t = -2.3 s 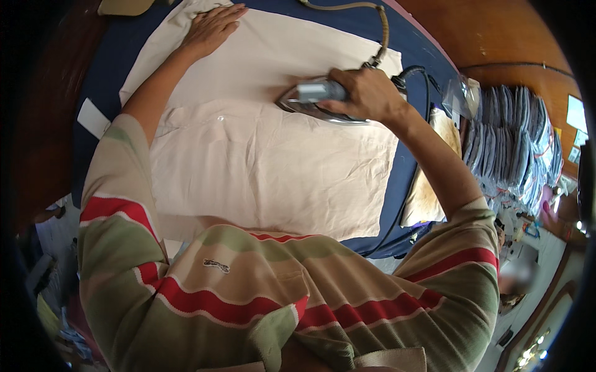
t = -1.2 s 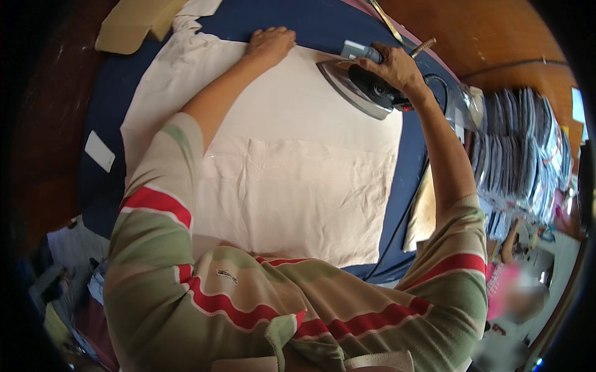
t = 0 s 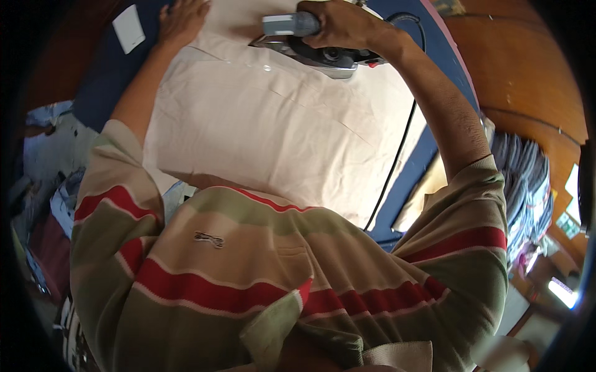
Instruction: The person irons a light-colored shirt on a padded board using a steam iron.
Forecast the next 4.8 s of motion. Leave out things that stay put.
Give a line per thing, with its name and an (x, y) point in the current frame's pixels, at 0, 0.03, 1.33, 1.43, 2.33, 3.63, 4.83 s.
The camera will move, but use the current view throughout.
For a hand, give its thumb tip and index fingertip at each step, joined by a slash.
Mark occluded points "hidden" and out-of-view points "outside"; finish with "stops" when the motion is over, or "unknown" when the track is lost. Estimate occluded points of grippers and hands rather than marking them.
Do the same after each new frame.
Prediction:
steam iron: (317, 50) (330, 56) (341, 101) (332, 112) (315, 146) (252, 116) (178, 104)
cream button-up shirt: (279, 98) (279, 98) (279, 98) (279, 98) (279, 98) (279, 98) (289, 85)
left hand: (215, 5)/outside (215, 4)/outside (200, 45)/(205, 21) (201, 45)/(206, 21) (205, 46)/(205, 19) (136, 87)/(121, 77) (149, 136)/(150, 139)
right hand: (305, 39)/(302, 19) (323, 46)/(320, 27) (337, 84)/(343, 65) (337, 95)/(339, 74) (313, 137)/(321, 113) (233, 100)/(245, 76) (152, 96)/(159, 66)

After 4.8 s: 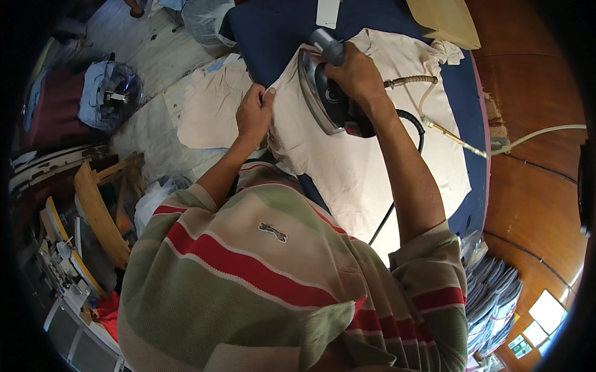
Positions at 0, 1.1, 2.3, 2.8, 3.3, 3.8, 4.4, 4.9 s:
steam iron: (333, 93) (323, 115) (347, 112) (336, 90) (338, 99) (324, 100) (358, 223) (338, 144)
cream button-up shirt: (368, 139) (370, 150) (371, 154) (371, 138) (373, 136) (370, 139) (370, 139) (371, 156)
left hand: (271, 92)/(265, 95) (266, 86)/(264, 97) (301, 47)/(296, 45) (300, 42)/(293, 43) (301, 48)/(300, 45) (272, 76)/(259, 69) (273, 70)/(256, 69) (267, 78)/(257, 78)
right hand: (327, 71)/(340, 58) (319, 99)/(327, 80) (344, 84)/(360, 71) (334, 68)/(349, 56) (334, 75)/(349, 64) (316, 79)/(329, 61) (357, 212)/(367, 197) (335, 119)/(350, 103)

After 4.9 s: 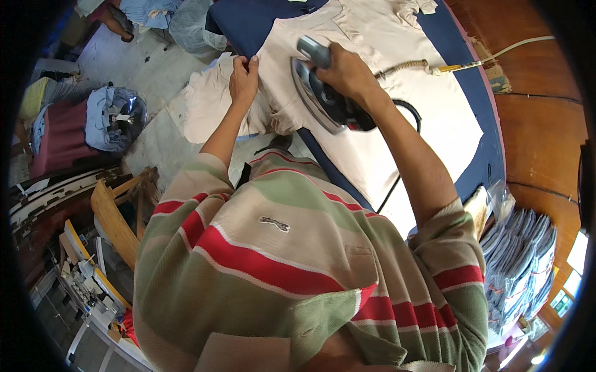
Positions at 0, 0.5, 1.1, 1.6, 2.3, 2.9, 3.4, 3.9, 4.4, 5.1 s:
steam iron: (328, 95) (342, 96) (412, 160) (385, 178) (335, 161) (433, 214) (418, 228) (428, 224) (443, 194) (415, 110)
cream button-up shirt: (372, 116) (376, 130) (367, 114) stops
left hand: (254, 57)/(245, 61) (254, 57)/(246, 61) (364, 190)/(375, 182) (333, 200)/(346, 195) (282, 120)/(286, 116) (339, 132)/(347, 119) (326, 132)/(340, 109) unknown
right hand: (318, 70)/(330, 55) (332, 69)/(344, 59) (418, 144)/(426, 131) (391, 172)/(395, 152) (333, 152)/(348, 137) (447, 197)/(455, 193) (433, 223)/(437, 225) (445, 216)/(449, 216) (457, 185)/(464, 183) (416, 95)/(418, 83)

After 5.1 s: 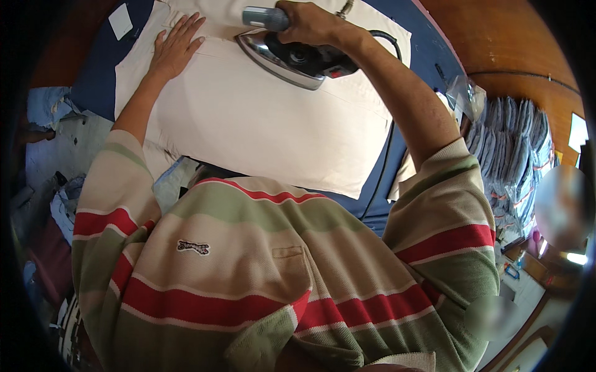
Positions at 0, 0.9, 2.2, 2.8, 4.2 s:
steam iron: (293, 56) (413, 176) (443, 162) (443, 162) (436, 163)
cream button-up shirt: (265, 88) (265, 88) (265, 76) (267, 73) (272, 74)
left hand: (200, 39)/(202, 19) (321, 82)/(348, 54) (361, 109)/(364, 102) (362, 103)/(360, 96) (342, 109)/(352, 102)
right hand: (282, 40)/(283, 24) (428, 168)/(432, 158) (380, 116)/(382, 112) (378, 117)/(381, 114) (449, 152)/(458, 149)

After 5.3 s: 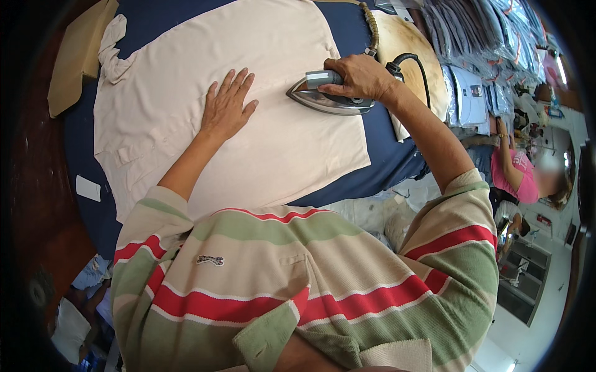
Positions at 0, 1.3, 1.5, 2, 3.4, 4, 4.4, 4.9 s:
steam iron: (333, 95) (210, 116) (189, 117) (185, 114) (175, 51) (331, 27) (406, 45) (328, 65)
left hand: (252, 101)/(249, 74) (124, 147)/(111, 145) (123, 147)/(116, 149) (118, 149)/(115, 150) (105, 130)/(100, 133) (125, 123)/(114, 108) (300, 87)/(297, 71) (227, 94)/(216, 79)
right hand: (322, 90)/(334, 74) (180, 113)/(184, 92) (168, 111)/(165, 94) (173, 107)/(166, 93) (156, 42)/(154, 28) (320, 5)/outside (404, 23)/(413, 15) (311, 54)/(317, 37)

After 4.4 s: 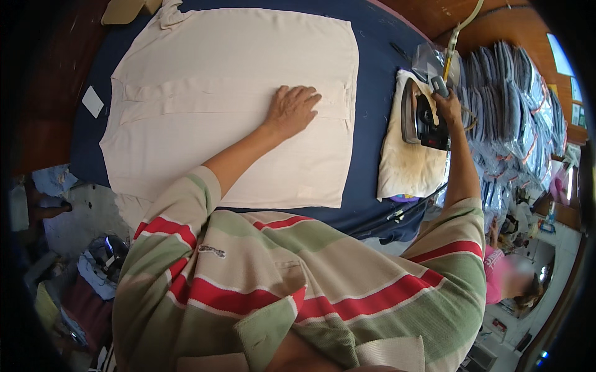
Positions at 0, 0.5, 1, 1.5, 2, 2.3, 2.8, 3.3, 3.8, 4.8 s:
steam iron: (425, 115) (342, 100) (374, 87) (423, 135) (424, 124) (293, 66) (181, 54) (139, 66) (137, 74) (167, 67)
left hand: (310, 112)/(315, 96) (246, 87)/(244, 70) (276, 100)/(281, 77) (355, 122)/(362, 103) (211, 106)/(208, 88) (119, 132)/(110, 125) (113, 138)/(108, 134) (112, 142)/(107, 137) (113, 142)/(108, 138) (139, 102)/(137, 103)
right hand: (431, 94)/(443, 90) (331, 83)/(345, 72) (372, 62)/(386, 55) (432, 113)/(443, 111) (421, 102)/(435, 90) (285, 41)/(294, 16) (164, 44)/(165, 25) (118, 66)/(119, 50) (115, 76)/(118, 61) (146, 64)/(155, 47)

